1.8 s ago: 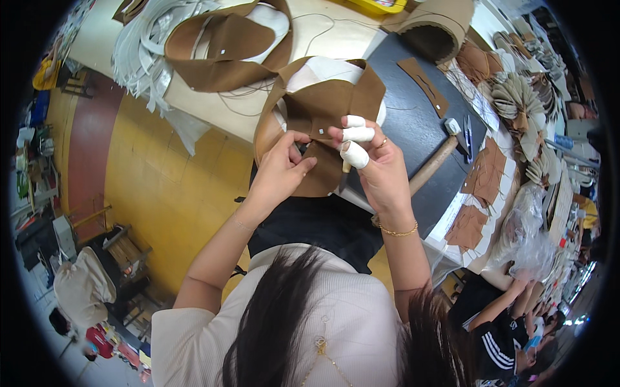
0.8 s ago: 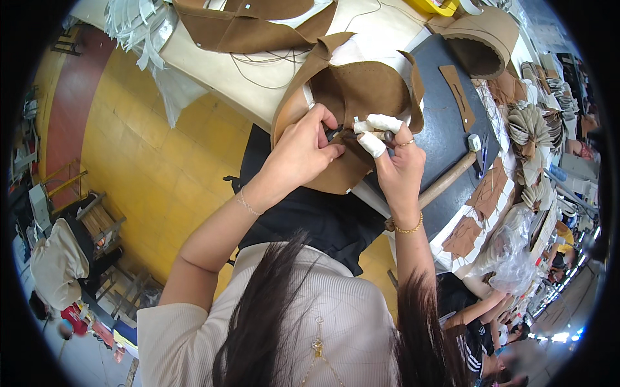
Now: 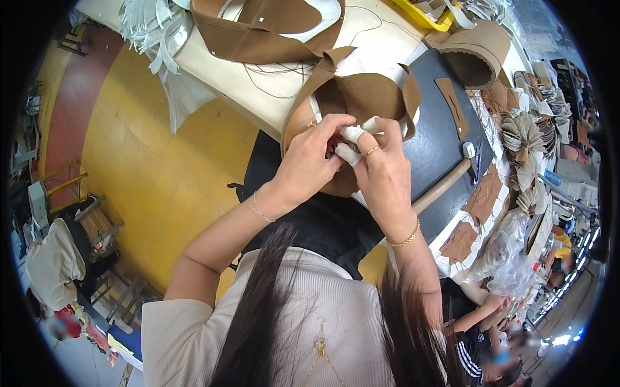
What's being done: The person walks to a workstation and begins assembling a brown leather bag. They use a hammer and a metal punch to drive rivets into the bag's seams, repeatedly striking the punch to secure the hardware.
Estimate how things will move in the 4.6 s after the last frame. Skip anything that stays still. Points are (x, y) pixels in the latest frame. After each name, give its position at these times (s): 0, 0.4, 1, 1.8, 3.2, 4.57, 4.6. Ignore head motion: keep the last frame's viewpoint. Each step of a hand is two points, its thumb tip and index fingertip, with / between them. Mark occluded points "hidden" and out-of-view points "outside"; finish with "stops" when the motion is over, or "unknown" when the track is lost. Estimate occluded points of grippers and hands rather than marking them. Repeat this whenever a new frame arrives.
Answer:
brown suede leather assembly: (354, 106) (353, 111) (354, 119) (353, 114) stops
tape-wrapped metal punch: (351, 141) (355, 137) (329, 143) (345, 142) (348, 148) (331, 119) (331, 118)
wooden-handled hammer: (447, 181) (447, 181) (457, 192) (394, 188) (404, 173) (370, 166) (369, 167)
left hand: (343, 153)/(350, 119) (351, 145)/(353, 118) (342, 147)/(343, 140) (343, 149)/(347, 141) (347, 149)/(345, 142) (343, 136)/(333, 131) (345, 135)/(335, 130)
right hand: (347, 150)/(349, 131) (358, 165)/(388, 121) (452, 186)/(459, 176) (400, 191)/(401, 169) (401, 199)/(412, 179) (363, 177)/(377, 158) (363, 177)/(378, 158)

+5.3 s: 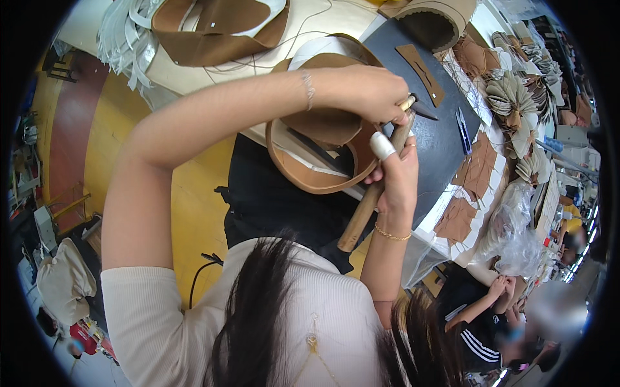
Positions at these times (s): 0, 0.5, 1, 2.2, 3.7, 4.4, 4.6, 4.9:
brown suede leather assembly: (325, 124) (331, 125) (311, 132) (273, 105) (295, 114) (293, 107) stops
tape-wrapped metal punch: (408, 102) (409, 92) hidden (258, 116) (305, 100) (274, 112) (273, 115) (275, 109)
wooden-handled hammer: (385, 164) (389, 172) (375, 171) (307, 139) (332, 153) (337, 152) stops
left hand: (405, 123)/(382, 111) (411, 110)/(386, 105) outside (263, 122)/(268, 131) (306, 103)/(299, 106) (292, 120)/(290, 114) (291, 123)/(289, 118) (292, 118)/(289, 111)
right hand: (374, 137)/(391, 128) (391, 134)/(393, 125) (367, 146)/(377, 127) (280, 149)/(311, 105) (336, 175)/(342, 152) (339, 181)/(346, 143) (337, 181)/(344, 147) (339, 181)/(346, 153)

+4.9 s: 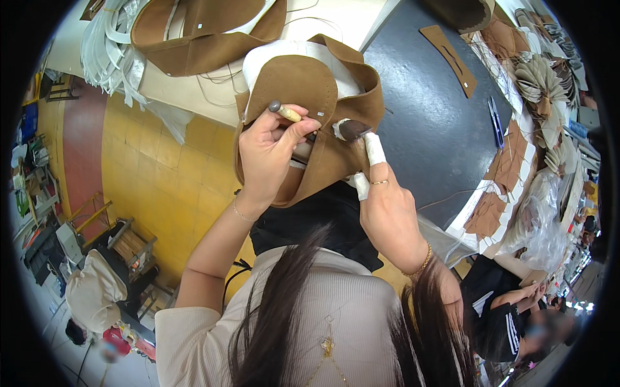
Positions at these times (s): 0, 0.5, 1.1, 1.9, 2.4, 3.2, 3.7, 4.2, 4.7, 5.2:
tape-wrapped metal punch: (288, 113) (292, 113) (327, 136) (333, 120) (322, 114) (308, 113) (262, 73) (286, 115) (301, 120) (311, 114)
wooden-handled hammer: (363, 158) (365, 159) (371, 150) (579, 252) (400, 141) (368, 150) (372, 150) (376, 150) (380, 157) (379, 160)
left hand: (309, 122)/(304, 114) (315, 121)/(309, 114) (329, 136)/(321, 131) (341, 130)/(328, 124) (333, 124)/(319, 122) (323, 126)/(306, 122) (284, 89)/(279, 100) (309, 125)/(300, 116) (319, 123)/(311, 119) (333, 124)/(321, 124)
right hand: (366, 186)/(373, 155) (366, 188)/(372, 153) (386, 175)/(381, 144) (519, 267)/(554, 244) (410, 174)/(410, 135) (388, 174)/(376, 137) (382, 171)/(381, 142) (385, 175)/(387, 142) (388, 181)/(388, 157) (389, 184)/(387, 156)

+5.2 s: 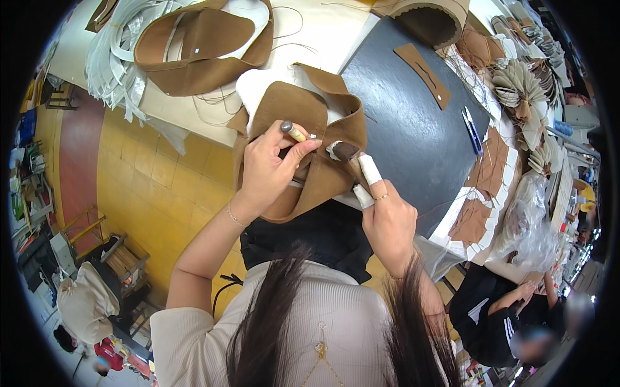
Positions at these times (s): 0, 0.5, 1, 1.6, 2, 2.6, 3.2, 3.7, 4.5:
brown suede leather assembly: (302, 131) (303, 129) (301, 130) (298, 132) (297, 129) (297, 132) (296, 140) stops
tape-wrapped metal punch: (294, 133) (302, 136) (306, 140) (321, 148) (322, 147) (307, 136) (273, 158) (250, 151) (263, 75)
wooden-handled hammer: (359, 174) (358, 175) (358, 174) (376, 174) (376, 179) (359, 180) (368, 182) (342, 132) (367, 143)
left hand: (314, 141)/(304, 141) (315, 145)/(307, 141) (313, 148)/(308, 142) (323, 152)/(314, 149) (327, 155)/(317, 150) (318, 144)/(306, 142) (287, 161)/(289, 166) (273, 153)/(272, 155) (280, 92)/(286, 90)
right hand: (369, 196)/(366, 170) (370, 196)/(364, 166) (373, 196)/(364, 163) (396, 203)/(386, 171) (370, 195)/(382, 168) (378, 205)/(366, 172) (370, 197)/(373, 168) (329, 137)/(345, 123) (346, 137)/(358, 123)

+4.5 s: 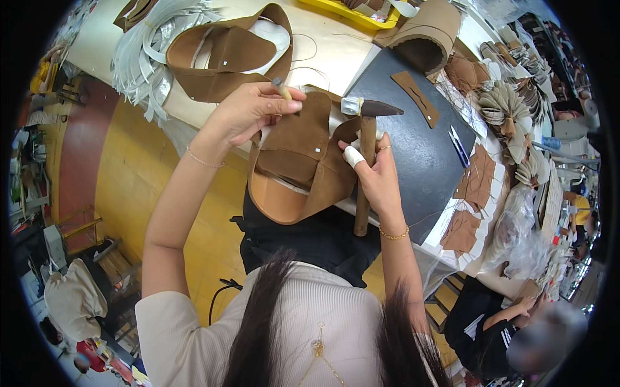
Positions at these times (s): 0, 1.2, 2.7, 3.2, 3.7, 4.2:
tape-wrapped metal punch: (283, 91) (347, 103) (324, 146) (325, 143) (325, 139) (325, 136)
wooden-handled hammer: (366, 155) (370, 166) (366, 169) (390, 201) (378, 190) (372, 177)
left hand: (297, 106)/(301, 105) (345, 113)/(339, 109) (336, 158)/(330, 153) (330, 168)/(336, 159) (342, 165)/(343, 156) (339, 144)/(326, 140)
right hand: (349, 148)/(359, 137) (376, 184)/(376, 155) (375, 182)/(369, 153) (382, 210)/(388, 182) (385, 202)/(385, 170) (377, 192)/(377, 161)

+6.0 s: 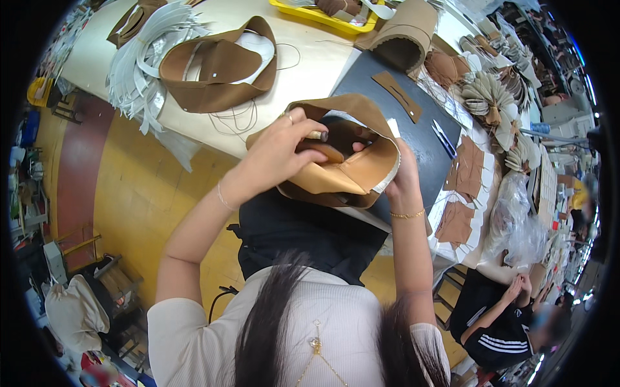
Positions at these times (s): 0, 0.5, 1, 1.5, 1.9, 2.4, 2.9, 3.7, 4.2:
brown suede leather assembly: (331, 153) (342, 150) (341, 158) (347, 160) (348, 158) (346, 157) (344, 161) (344, 136) (345, 140)
tape-wrapped metal punch: (316, 135) (322, 130) (339, 172) (328, 169) (325, 167) (306, 171) (256, 140) (277, 77) (280, 84)
wooden-handled hammer: (392, 131) (395, 128) (402, 137) (423, 209) (422, 208) (423, 209) (424, 213) hidden hidden
left hand: (318, 147)/(319, 137) (327, 137)/(327, 132) (334, 179)/(342, 162) (339, 188)/(339, 154) (337, 188)/(336, 153) (322, 183)/(316, 167) (280, 139)/(279, 136) (294, 80)/(305, 72) (302, 93)/(313, 86)
right hand: (386, 125)/(365, 124) (388, 123)/(368, 122) (404, 141)/(386, 133) (408, 155)/(393, 139) (407, 155)/(391, 139) (404, 152)/(387, 136) (406, 156)/(391, 142) (459, 118)/(432, 95) (438, 113)/(413, 98)

